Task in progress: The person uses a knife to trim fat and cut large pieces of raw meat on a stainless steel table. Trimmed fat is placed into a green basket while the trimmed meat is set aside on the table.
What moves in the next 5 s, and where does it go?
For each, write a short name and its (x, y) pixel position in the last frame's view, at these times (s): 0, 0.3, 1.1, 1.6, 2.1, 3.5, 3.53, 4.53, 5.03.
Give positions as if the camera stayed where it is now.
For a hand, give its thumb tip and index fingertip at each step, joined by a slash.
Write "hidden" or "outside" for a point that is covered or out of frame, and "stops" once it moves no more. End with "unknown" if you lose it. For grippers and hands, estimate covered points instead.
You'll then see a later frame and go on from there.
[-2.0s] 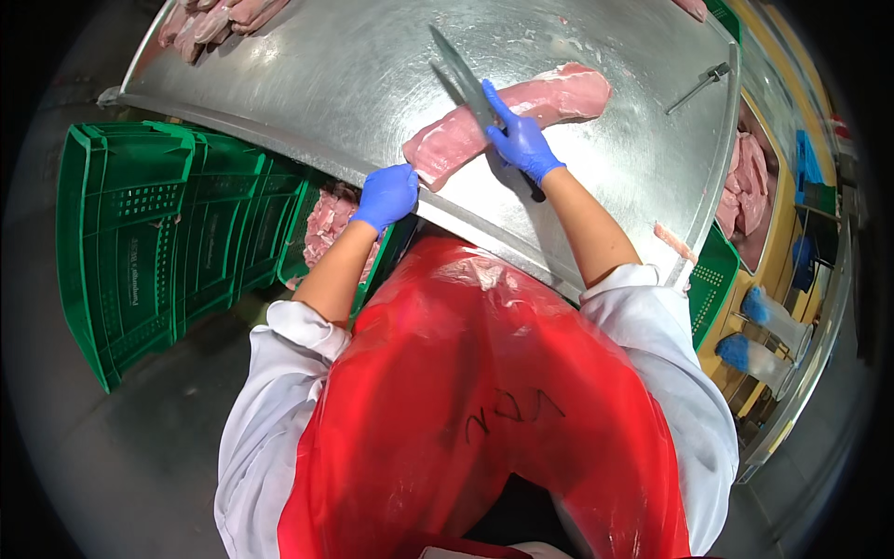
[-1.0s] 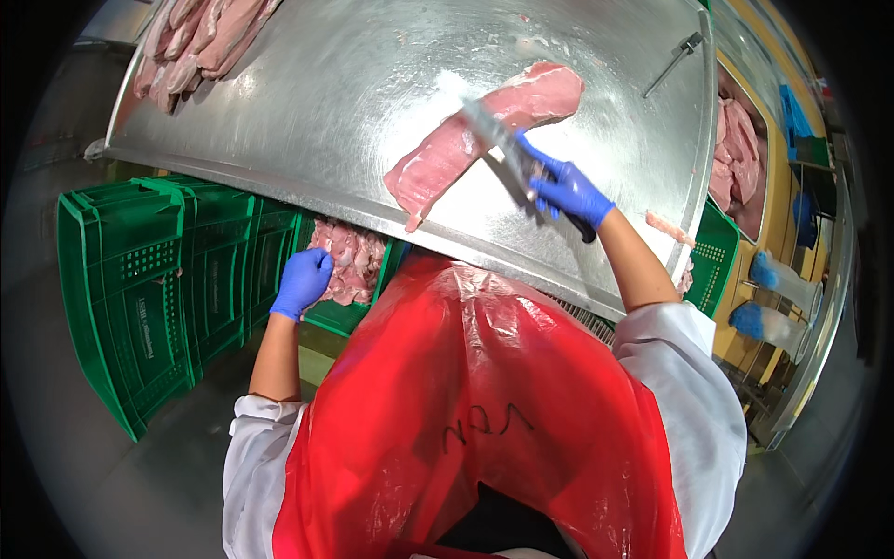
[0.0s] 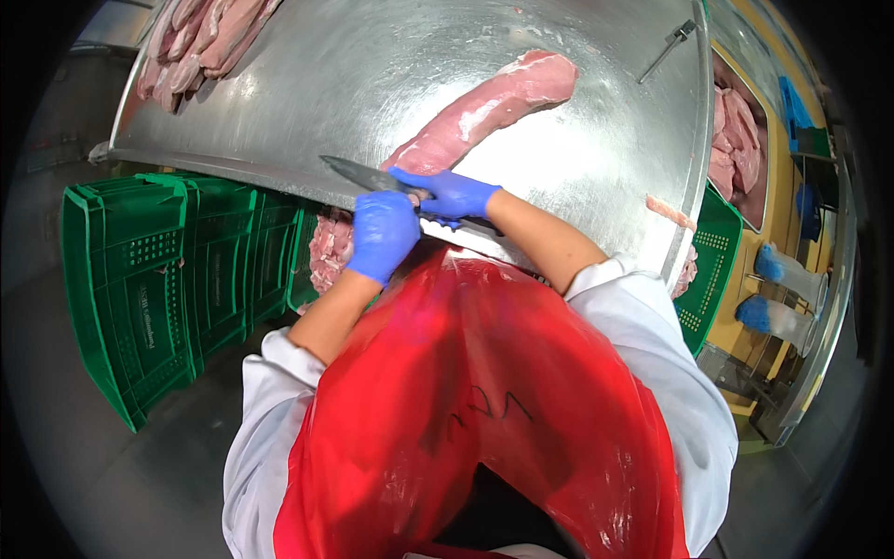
black-handled butcher knife: (391, 183) (510, 132) (573, 99) (573, 77) (567, 83) (519, 202) (511, 189) (521, 163) (588, 227)
pink pork loin: (478, 115) (471, 119) (501, 143) (496, 129) (502, 132) (506, 133) (506, 133) (499, 125) (591, 94)
small meat scrap: (416, 200) (315, 233) hidden hidden hidden hidden hidden hidden hidden
thin flap of meat trimming: hidden hidden hidden hidden (561, 68) (514, 46) (515, 45) hidden hidden
left hand: (409, 210)/(404, 207) (320, 244)/(309, 243) (560, 80)/(544, 77) (552, 65)/(537, 67) (570, 64)/(553, 61) outside outside (457, 172)/(435, 136) (550, 88)/(537, 55)
right hand: (431, 210)/(399, 177) (516, 154)/(514, 117) (564, 111)/(591, 94) (565, 85)/(593, 68) (557, 89)/(575, 69) (535, 217)/(515, 167) (525, 208)/(506, 160) (546, 192)/(526, 151) (593, 259)/(602, 215)

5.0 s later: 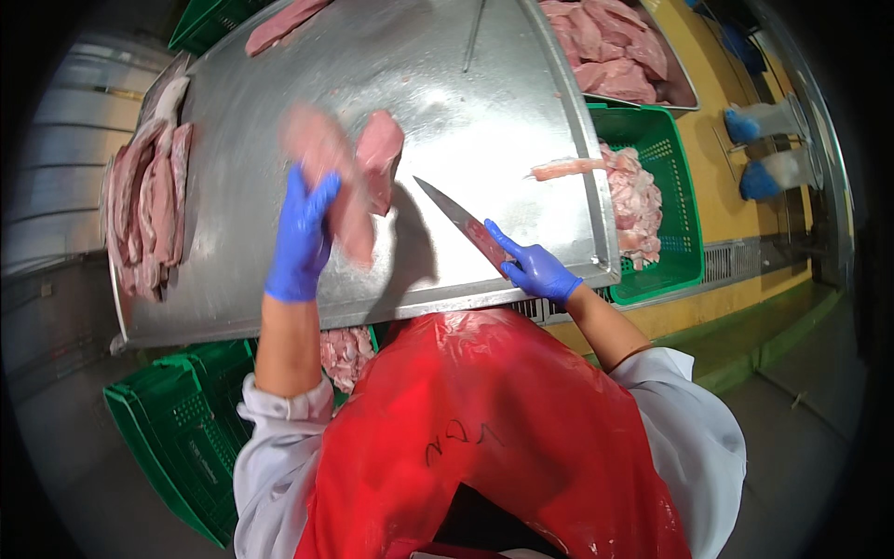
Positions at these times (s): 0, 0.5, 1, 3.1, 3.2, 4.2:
black-handled butcher knife: (482, 240) (610, 283) (628, 314) (470, 238) (477, 239) (402, 158)
narrow pale fat strip: (566, 168) (566, 168) (586, 161) hidden hidden hidden
fat-covered pork loin: hidden hidden hidden (219, 200) (219, 200) (319, 195)
left hand: (320, 187)/(318, 153) (383, 169)/(370, 148) (568, 165)/(559, 160) (242, 213)/(248, 199) (258, 212)/(255, 200) (331, 177)/(312, 153)
right hand: (505, 265)/(489, 221) (603, 315)/(624, 278) (612, 348)/(642, 321) (469, 285)/(491, 244) (471, 287)/(495, 247) (403, 186)/(411, 145)

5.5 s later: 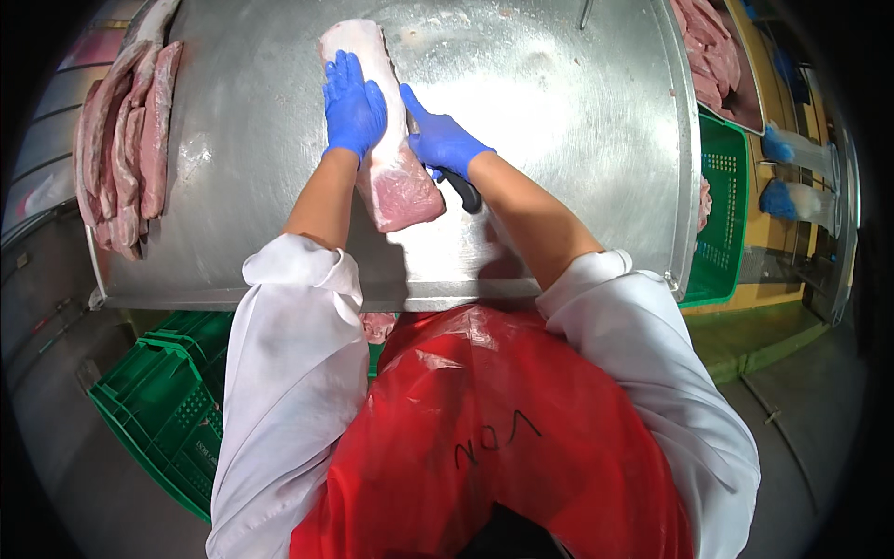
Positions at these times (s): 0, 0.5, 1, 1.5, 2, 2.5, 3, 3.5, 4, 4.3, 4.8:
black-handled butcher knife: (415, 134) (492, 288) (623, 293) (595, 206) (462, 271) (532, 268) (614, 241) (663, 263) (625, 229) (580, 219) (573, 240)
fat-covered pork loin: (380, 129) (373, 138) (429, 195) (429, 195) (429, 195) (429, 195) (438, 177) (558, 215) (555, 188) (544, 186) (546, 180)
long pink meat strip: hidden hidden (441, 131) (429, 138) (353, 217) (280, 407) hidden hidden hidden hidden hidden
left hand: (373, 84)/(347, 55) (385, 104)/(343, 77) (367, 143)/(359, 131) (426, 162)/(437, 147) (327, 205)/(335, 176) (253, 408)/(249, 388) (419, 146)/(415, 138) (560, 218)/(564, 199) (544, 149)/(538, 147) (539, 152)/(534, 150) (529, 142)/(523, 138)
right hand: (413, 137)/(409, 89) (516, 317)/(501, 263) (612, 327)/(640, 283) (591, 241)/(609, 188) (491, 277)/(440, 249) (567, 285)/(528, 240) (616, 273)/(623, 214) (655, 281)/(681, 240) (622, 242)/(642, 193) (585, 248)/(594, 197) (578, 271)/(582, 218)

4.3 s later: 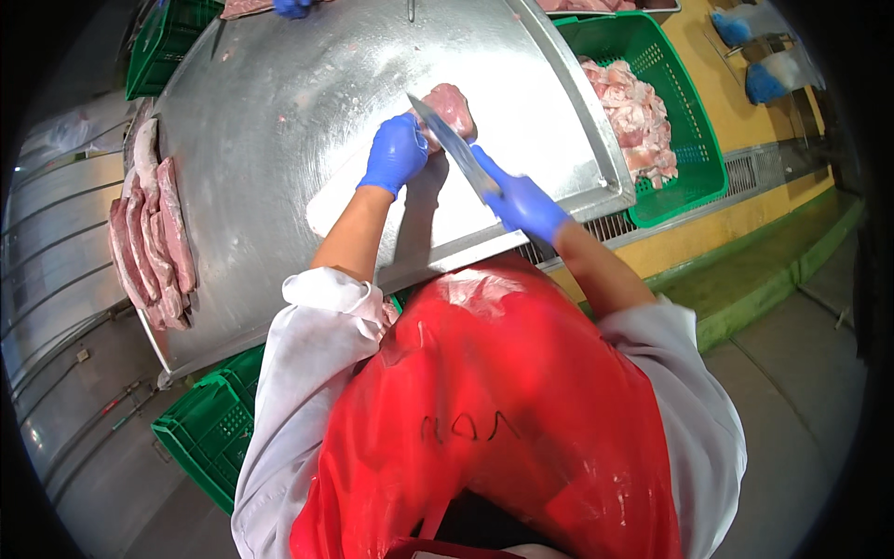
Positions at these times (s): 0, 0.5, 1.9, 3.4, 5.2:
black-handled butcher knife: (472, 170) (467, 190) (449, 188) (399, 222) hidden
fat-covered pork loin: (388, 157) (389, 151) (386, 161) (344, 185) (344, 185)
long white fat strip: hidden (413, 138) (391, 135) (325, 158) outside
left hand: (417, 134)/(415, 134) (403, 130)/(398, 130) (392, 136)/(390, 135) (308, 113)/(311, 114) unknown
right hand: (490, 193)/(478, 146) (485, 215)/(468, 168) (457, 205)/(444, 155) (416, 234)/(394, 191) (320, 268)/(286, 226)

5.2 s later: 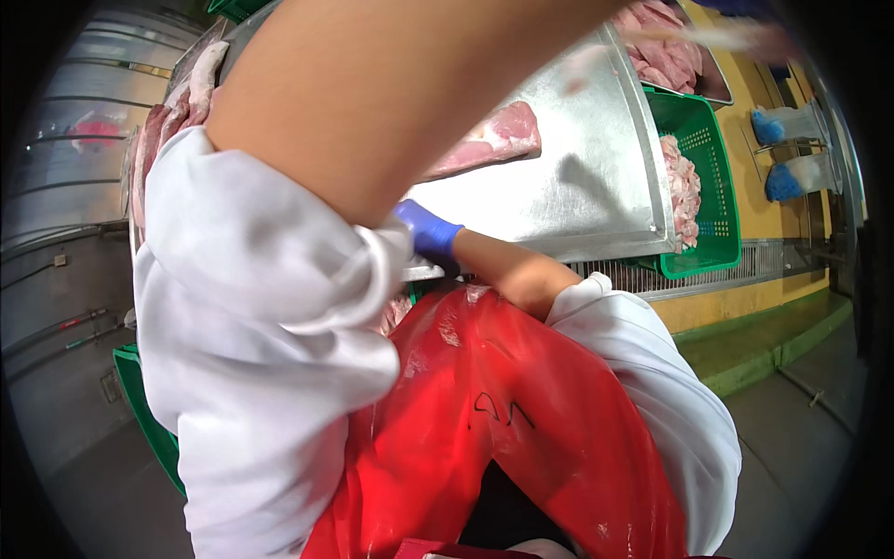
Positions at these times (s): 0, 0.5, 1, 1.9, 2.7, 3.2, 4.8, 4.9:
black-handled butcher knife: hidden (508, 140) (509, 176) (465, 128) (455, 164) (472, 208) (321, 278) (324, 279)
fat-covered pork loin: (475, 147) (449, 154) (455, 167) (445, 180) stops
long white fat strip: hidden hidden hidden (448, 143) (428, 143) (414, 155) (377, 173) (443, 147)
right hand: (384, 232)/(361, 180) (523, 181)/(516, 139) (510, 190)/(514, 150) (465, 145)/(472, 105) (458, 179)/(448, 138) (485, 222)/(463, 179) (413, 262)/(377, 239) (403, 262)/(369, 238)

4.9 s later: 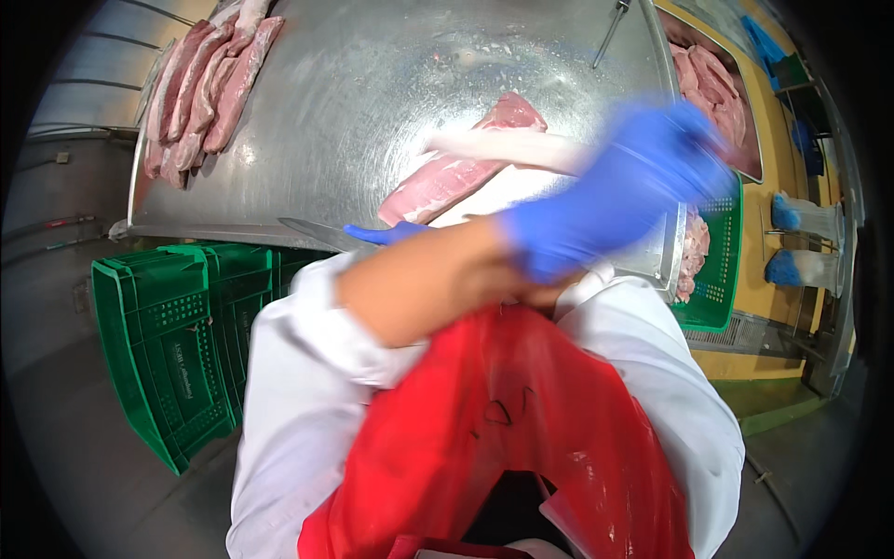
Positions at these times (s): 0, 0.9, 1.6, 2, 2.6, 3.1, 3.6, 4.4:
black-handled butcher knife: (332, 238) (534, 123) (517, 135) (500, 130) (493, 215) (401, 201) (438, 169) (446, 150)
fat-covered pork loin: (458, 168) (484, 159) (475, 160) (468, 165) (429, 155) (429, 155) (429, 155) (422, 160)
pink sinewy trimming strip: hidden hidden (502, 129) (503, 137) (451, 126) (359, 148) (313, 255) hidden
left hand: (547, 125)/(574, 111) (493, 124)/(489, 126) (499, 124)/(494, 126) (495, 127)/(493, 128) (451, 103)/(452, 103) (335, 139)/(334, 132) (267, 283)/(267, 278) (401, 232)/(379, 201)
right hand: (418, 242)/(389, 209) (539, 148)/(547, 107) (534, 157)/(516, 120) (520, 163)/(504, 125) (496, 215)/(483, 169) (421, 214)/(399, 183) (449, 185)/(427, 146) (463, 171)/(452, 131)

